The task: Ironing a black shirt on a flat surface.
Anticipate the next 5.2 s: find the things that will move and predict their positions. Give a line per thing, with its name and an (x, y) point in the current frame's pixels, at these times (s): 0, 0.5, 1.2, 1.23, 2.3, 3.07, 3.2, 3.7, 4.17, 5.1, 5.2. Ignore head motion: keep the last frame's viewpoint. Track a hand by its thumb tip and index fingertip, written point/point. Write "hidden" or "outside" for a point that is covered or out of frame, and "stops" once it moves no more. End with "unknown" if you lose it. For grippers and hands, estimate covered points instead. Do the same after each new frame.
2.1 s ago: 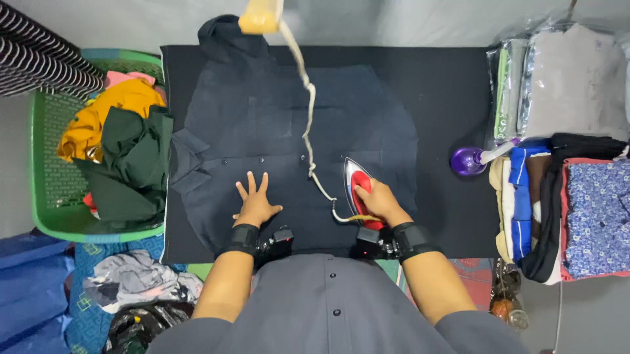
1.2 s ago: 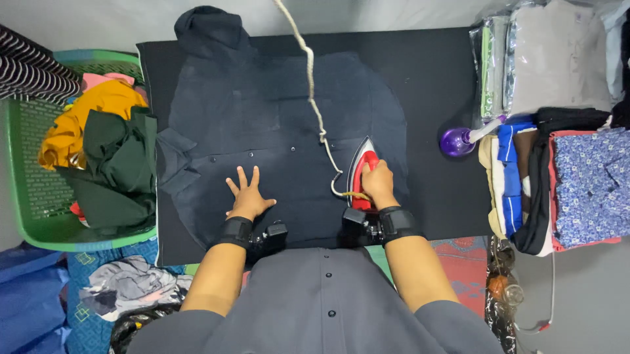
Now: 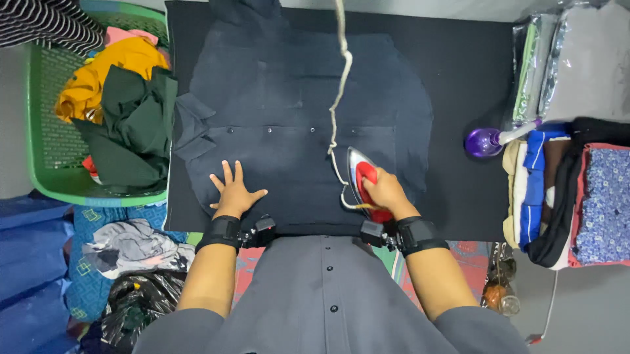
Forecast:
red clothes iron: (366, 183) (348, 176) (333, 170) (333, 170) (369, 179) (347, 188) (333, 181) (301, 156) (292, 179) (252, 171) (246, 170)
left hand: (267, 196)/(238, 162) (257, 195)/(227, 161) (258, 199)/(229, 164) (258, 199)/(229, 164) (258, 198)/(228, 161) (227, 205)/(200, 190) (220, 208)/(184, 196) (218, 208)/(186, 192) (198, 163)/(185, 152) (193, 156)/(187, 157) (192, 157)/(185, 158)
right hand: (364, 179)/(368, 169) (340, 172)/(349, 164) (326, 165)/(331, 157) (326, 164)/(332, 157) (366, 174)/(373, 173) (346, 192)/(346, 184) (330, 181)/(330, 170) (296, 150)/(304, 145) (287, 182)/(291, 176) (247, 174)/(255, 167) (239, 173)/(249, 167)

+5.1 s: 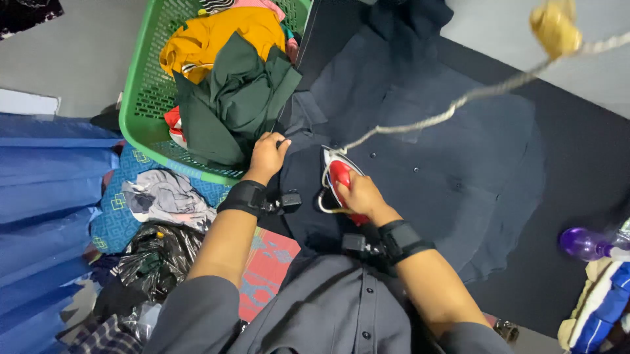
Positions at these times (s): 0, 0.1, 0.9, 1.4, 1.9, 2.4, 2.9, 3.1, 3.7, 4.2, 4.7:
red clothes iron: (344, 182) (338, 178) (328, 185) (324, 195) (339, 200) (355, 210) (318, 209) (345, 223) (386, 247) (387, 219) (352, 181)
left hand: (289, 142)/(282, 139) (288, 143)/(281, 141) (286, 148)/(281, 143) (284, 151)/(279, 144) (277, 182)/(267, 189) (282, 226)/(274, 216) (277, 233)/(274, 224) (273, 235)/(271, 232) (306, 214)/(300, 176) (306, 206)/(293, 168) (306, 200)/(285, 161)
right hand: (339, 184)/(346, 179) (332, 179)/(340, 176) (319, 200)/(323, 191) (317, 216)/(321, 208) (336, 218)/(339, 209) (356, 223)/(359, 215) (315, 221)/(314, 215) (344, 237)/(351, 231) (386, 266)/(388, 260) (387, 218)/(391, 206) (350, 180)/(358, 172)

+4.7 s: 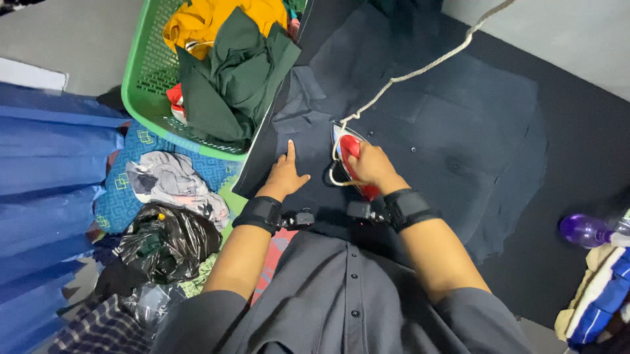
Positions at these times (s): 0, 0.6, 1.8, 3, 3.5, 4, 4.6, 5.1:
red clothes iron: (353, 158) (353, 156) (392, 191) (452, 221) (425, 234) (409, 207) (371, 182) (331, 155)
left hand: (307, 178)/(287, 139) (308, 180)/(285, 136) (316, 187)/(303, 148) (327, 203)/(307, 150) (323, 200)/(305, 147) (314, 194)/(304, 149) (283, 134)/(274, 115) (270, 121)/(265, 119)
right hand: (352, 157)/(360, 150) (350, 149)/(361, 145) (392, 183)/(399, 180) (461, 214)/(464, 216) (424, 236)/(425, 222) (407, 207)/(410, 198) (369, 185)/(373, 181) (321, 160)/(325, 155)

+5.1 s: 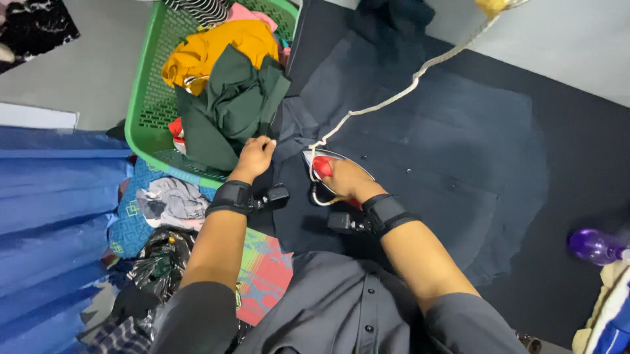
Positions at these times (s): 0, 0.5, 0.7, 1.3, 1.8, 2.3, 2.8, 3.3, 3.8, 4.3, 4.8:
red clothes iron: (334, 172) (335, 182) (323, 172) (316, 178) (329, 180) (327, 182) (307, 174) (312, 186) (339, 193) (372, 195) (436, 226)
left hand: (274, 143)/(270, 142) (273, 143)/(269, 148) (262, 141)/(260, 141) (266, 163)/(261, 164) (271, 162)/(262, 165) (271, 166)/(267, 166) (246, 159)/(247, 158) (262, 151)/(259, 149) (281, 156)/(275, 147) (287, 152)/(278, 139) (357, 178)/(359, 151)
right hand: (324, 177)/(328, 172) (326, 190)/(332, 184) (313, 182)/(317, 178) (303, 185)/(311, 180) (322, 191)/(329, 184) (319, 193)/(326, 187) (296, 183)/(303, 179) (304, 198)/(309, 196) (333, 202)/(334, 190) (369, 199)/(377, 191) (437, 227)/(442, 219)

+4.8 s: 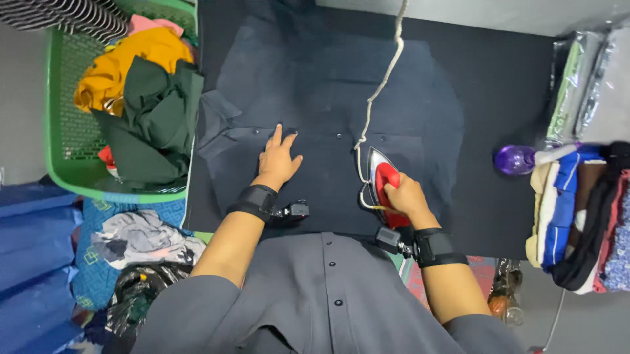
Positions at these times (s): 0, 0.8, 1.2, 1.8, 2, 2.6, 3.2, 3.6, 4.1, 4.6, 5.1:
red clothes iron: (387, 185) (403, 212) (400, 212) (330, 214) (334, 218) (358, 197) (344, 176) (411, 189) (439, 203) (441, 196) (448, 213)
left hand: (300, 161)/(295, 134) (312, 170)/(303, 130) (302, 185)/(286, 140) (255, 211)/(230, 176) (255, 211)/(230, 174) (265, 204)/(244, 160) (276, 194)/(250, 154) (304, 183)/(282, 140) (314, 183)/(292, 139) stops
right hand: (388, 185)/(391, 177) (406, 220)/(405, 213) (401, 216)/(401, 206) (330, 228)/(332, 220) (334, 233)/(334, 224) (349, 197)/(355, 184) (336, 173)/(348, 167) (412, 180)/(424, 181) (450, 193)/(458, 197) (447, 188)/(451, 190) (458, 205)/(459, 212)

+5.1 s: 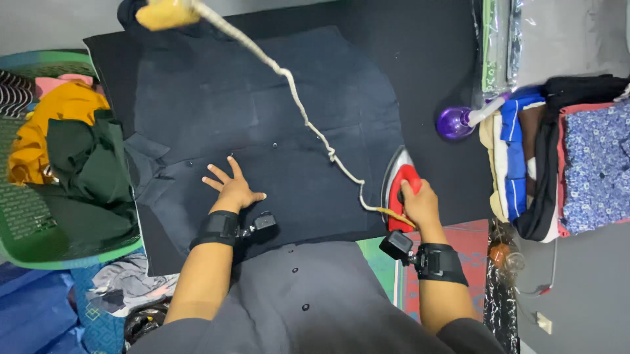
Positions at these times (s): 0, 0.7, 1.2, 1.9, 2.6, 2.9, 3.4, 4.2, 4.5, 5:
red clothes iron: (403, 190) (379, 146) (381, 134) (439, 29) outside outside (426, 18) stops
black button-up shirt: (268, 143) (268, 143) (268, 143) (268, 143) (268, 143) (268, 143) (268, 143) (282, 145) (284, 157) (287, 169)
left hand: (265, 197)/(228, 159) (265, 195)/(228, 155) (266, 193)/(229, 154) (264, 187)/(221, 144) (266, 187)/(222, 147) (264, 182)/(219, 143) (267, 185)/(220, 145) (187, 107)/(166, 95) (172, 98)/(148, 83) (215, 170)/(189, 147)
right hand: (404, 181)/(410, 186) (381, 138)/(389, 138) (379, 129)/(388, 126) (420, 41)/(433, 29) (393, 24)/(406, 17) (385, 39)/(393, 29) (320, 78)/(323, 79) (344, 81)/(348, 75) (351, 121)/(351, 112) (345, 127)/(348, 95)

